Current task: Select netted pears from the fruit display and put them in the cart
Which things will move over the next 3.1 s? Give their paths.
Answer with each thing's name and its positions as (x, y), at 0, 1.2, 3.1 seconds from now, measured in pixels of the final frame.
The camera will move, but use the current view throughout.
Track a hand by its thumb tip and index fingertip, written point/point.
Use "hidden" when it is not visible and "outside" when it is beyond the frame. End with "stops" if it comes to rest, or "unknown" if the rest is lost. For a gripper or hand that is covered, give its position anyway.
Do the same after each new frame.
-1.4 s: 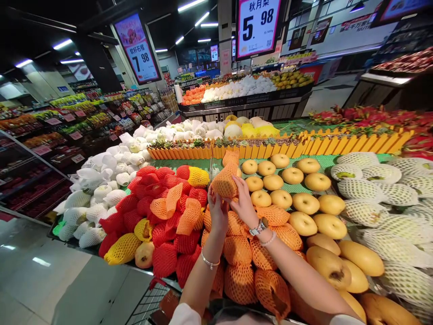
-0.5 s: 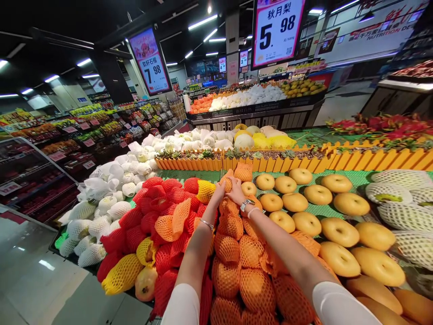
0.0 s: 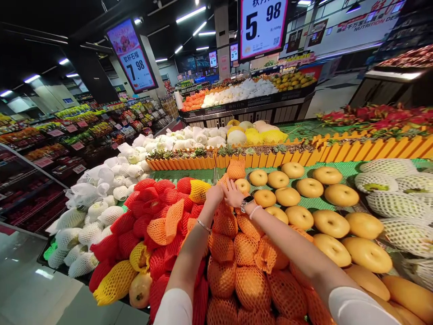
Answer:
right hand: (218, 193)/(219, 187) (225, 179)/(221, 167) (220, 187)/(220, 183)

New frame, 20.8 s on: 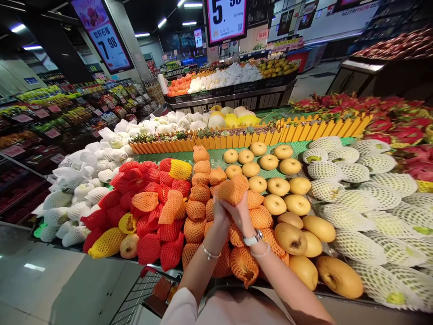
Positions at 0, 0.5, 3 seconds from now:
pear in orange foam net: (231, 190) (221, 153) (216, 165)
left hand: (221, 191)/(223, 186) (200, 164)/(204, 159) unknown
right hand: (219, 196)/(236, 180) (215, 160)/(223, 149) (216, 166)/(217, 161)

